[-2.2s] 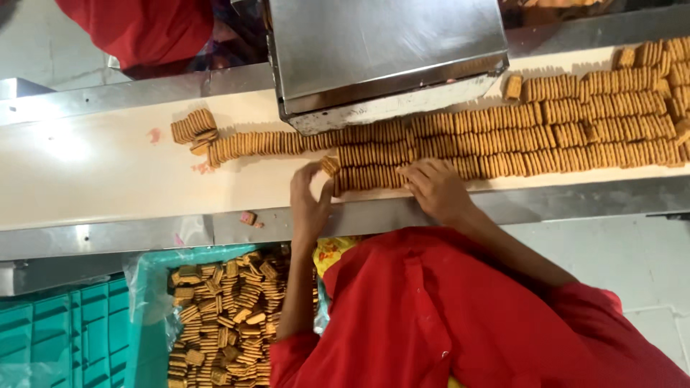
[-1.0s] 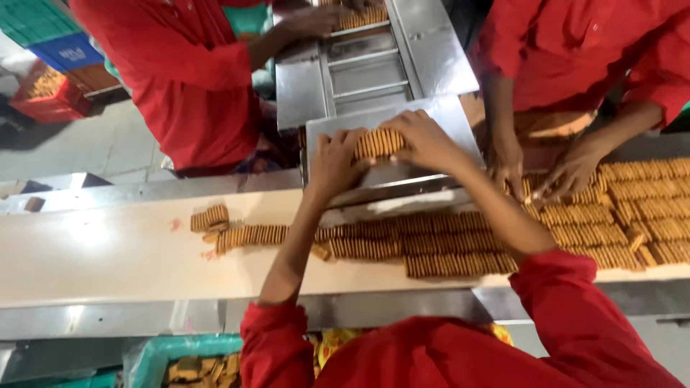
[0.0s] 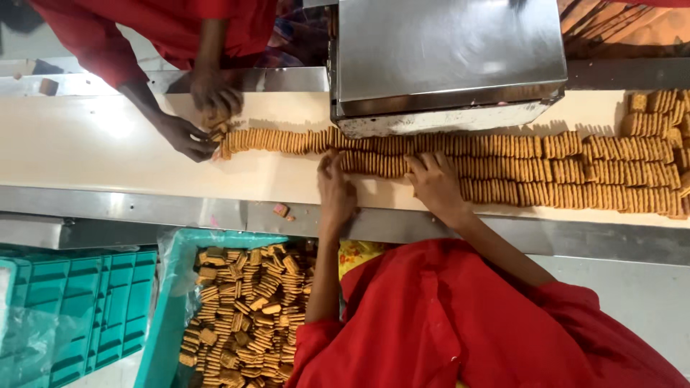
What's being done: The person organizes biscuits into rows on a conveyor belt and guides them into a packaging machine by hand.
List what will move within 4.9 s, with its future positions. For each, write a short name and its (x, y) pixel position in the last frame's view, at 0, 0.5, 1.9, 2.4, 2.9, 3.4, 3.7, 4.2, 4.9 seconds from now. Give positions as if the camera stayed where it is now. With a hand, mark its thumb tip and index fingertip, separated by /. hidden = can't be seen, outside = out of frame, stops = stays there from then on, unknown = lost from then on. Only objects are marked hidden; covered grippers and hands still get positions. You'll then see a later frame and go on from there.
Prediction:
row of brown biscuits: (373, 164) (352, 186) hidden hidden hidden hidden hidden hidden hidden
row of brown biscuits: (480, 191) (480, 191) (443, 187) (429, 206) (470, 53) outside hidden hidden hidden
row of brown biscuits: hidden hidden (442, 161) (442, 161) (442, 161) (442, 161) (442, 161) (369, 170) (418, 109)
left hand: (339, 189)/(332, 158) (338, 204)/(319, 167) (421, 218)/(417, 180) (403, 222)/(396, 190) (425, 87)/(427, 39) (408, 12)/outside (421, 148)/(420, 105) (367, 181)/(359, 157) (405, 144)/(402, 109)
right hand: (407, 178)/(407, 159) (367, 191)/(368, 166) (454, 208)/(453, 184) (427, 221)/(422, 192) (447, 85)/(453, 39) (445, 4)/outside (433, 147)/(442, 111) (408, 174)/(402, 157) (424, 132)/(425, 98)

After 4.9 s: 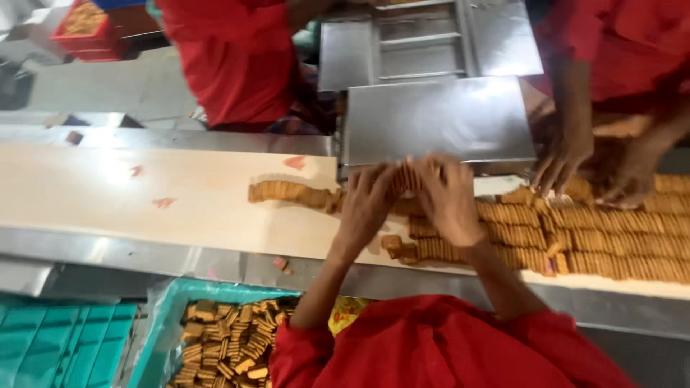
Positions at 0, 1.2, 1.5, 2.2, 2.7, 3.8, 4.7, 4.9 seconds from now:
row of brown biscuits: (401, 178) (429, 115) (436, 111) (446, 125) hidden hidden hidden hidden
row of brown biscuits: (451, 251) (451, 251) (451, 251) (451, 251) (451, 251) (400, 258) (421, 59) (429, 38)
left hand: (398, 200)/(395, 170) (396, 256)/(389, 248) (406, 247)/(395, 221) (418, 146)/(404, 111) (392, 82)/(387, 55) (382, 275)/(377, 236) (385, 58)/(399, 38) (365, 91)/(366, 58)
right hand: (416, 191)/(415, 162) (432, 133)/(442, 111) (429, 130)/(442, 103) (430, 136)/(438, 103) (397, 84)/(401, 59) (412, 278)/(410, 245) (444, 77)/(446, 41) (462, 102)/(465, 76)

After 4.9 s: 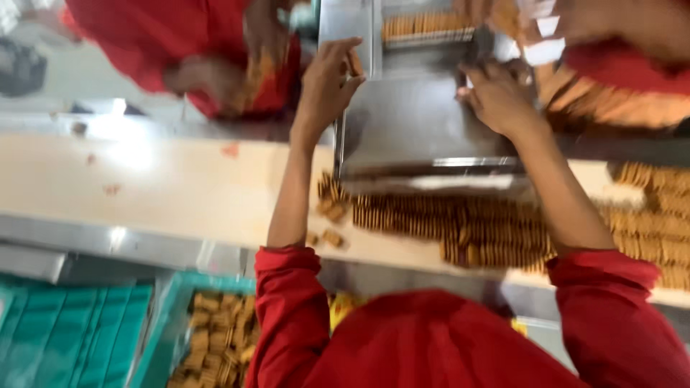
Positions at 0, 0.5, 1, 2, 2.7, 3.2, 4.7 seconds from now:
row of brown biscuits: (394, 221) (368, 210) (354, 224) (415, 115) hidden hidden hidden
row of brown biscuits: hidden (477, 247) (477, 247) (477, 247) (477, 247) (477, 247) (404, 229)
left hand: (358, 84)/(357, 49) (336, 216)/(336, 193) (341, 236)/(341, 203) (406, 135)/(403, 99) (391, 141)/(377, 112) (268, 211)/(251, 205) (394, 240)/(385, 216)
right hand: (460, 94)/(465, 65) (410, 221)/(407, 204) (365, 242)/(363, 216) (424, 141)/(423, 91) (465, 64)/(468, 56) (479, 106)/(491, 88) (412, 245)/(416, 223)

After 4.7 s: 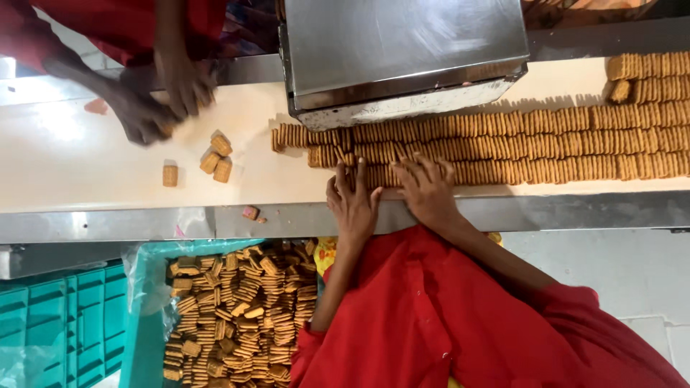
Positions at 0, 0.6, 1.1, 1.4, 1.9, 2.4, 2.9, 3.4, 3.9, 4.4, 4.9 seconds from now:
row of brown biscuits: (383, 176) (378, 178) (354, 185) (367, 141) outside hidden hidden hidden hidden hidden hidden
row of brown biscuits: (388, 152) (388, 152) (388, 152) (388, 152) (388, 152) (388, 152) (327, 145) (312, 148) (305, 165) (476, 129) outside
left hand: (375, 187)/(362, 163) (364, 196)/(357, 165) (349, 198)/(340, 165) (356, 162)/(349, 124) outside (328, 153)/(296, 113) (323, 154)/(298, 133) (304, 149)/(293, 134) (299, 173)/(284, 144) (344, 131)/(335, 94) outside
right hand: (394, 190)/(396, 166) (412, 192)/(412, 163) (376, 194)/(376, 160) (378, 153)/(389, 107) outside (411, 128)/(417, 80) (367, 161)/(361, 132) (365, 155)/(347, 138) (296, 188)/(285, 157) (357, 125)/(352, 102) outside

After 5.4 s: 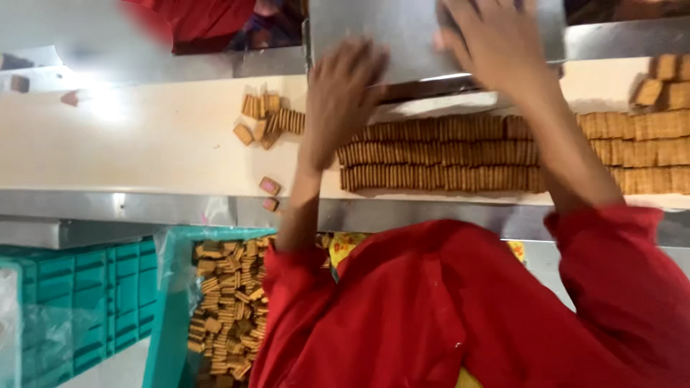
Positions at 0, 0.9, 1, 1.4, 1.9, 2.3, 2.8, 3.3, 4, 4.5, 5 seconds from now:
row of brown biscuits: (383, 178) (360, 203) (364, 184) outside hidden hidden hidden hidden hidden hidden hidden
row of brown biscuits: (379, 154) (379, 154) (379, 154) (379, 154) (379, 154) (338, 156) (324, 179) outside hidden hidden hidden
row of brown biscuits: hidden (454, 183) (454, 183) (454, 183) (454, 183) (454, 183) (454, 183) (454, 183) (454, 183) (389, 189) (396, 151)
left hand: (380, 92)/(378, 56) (351, 221)/(343, 189) (354, 199)/(343, 166) outside (286, 108)/(270, 85) (312, 175)/(304, 144) (324, 192)/(313, 165) (378, 18)/outside (392, 178)/(381, 135) (367, 208)/(346, 172) (392, 168)/(384, 133)
right hand: (445, 41)/(451, 1) (373, 217)/(367, 185) (378, 203)/(374, 168) outside (431, 69)/(427, 28) (375, 172)/(368, 151) (340, 191)/(332, 162) (402, 24)/outside (421, 160)/(424, 131) (423, 193)/(421, 179) (397, 162)/(410, 122)

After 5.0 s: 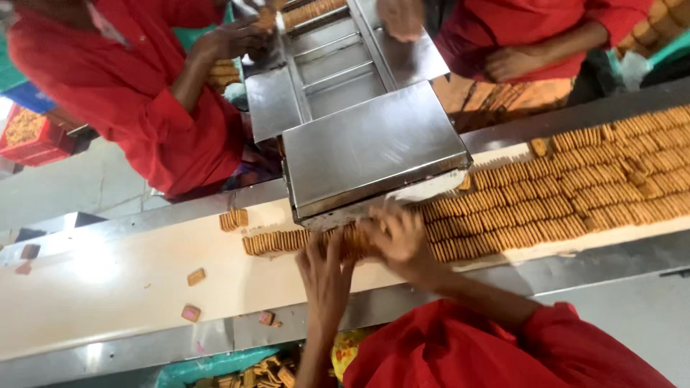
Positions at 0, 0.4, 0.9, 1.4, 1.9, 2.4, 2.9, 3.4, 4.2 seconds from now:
row of brown biscuits: (354, 242) (345, 87) hidden hidden hidden hidden hidden hidden hidden
row of brown biscuits: (364, 248) (364, 248) (364, 248) (323, 252) (296, 264) (302, 238) (328, 70) hidden hidden
row of brown biscuits: hidden (407, 243) (407, 243) (407, 243) (407, 243) (407, 243) (407, 243) (407, 243) (351, 268)
left hand: (354, 258)/(341, 229) (343, 104)/(329, 80) (326, 168)/(313, 143) (301, 266)/(286, 241) (302, 284)/(276, 254) (309, 255)/(292, 230) (327, 87)/(316, 66) (327, 117)/(312, 104) (344, 290)/(325, 257)
right hand: (357, 251)/(360, 218) (355, 105)/(349, 74) (394, 143)/(387, 117) (359, 258)/(349, 241) (333, 268)/(314, 243) (324, 242)/(317, 215) (338, 84)/(332, 56) (348, 126)/(354, 113) (387, 275)/(374, 257)

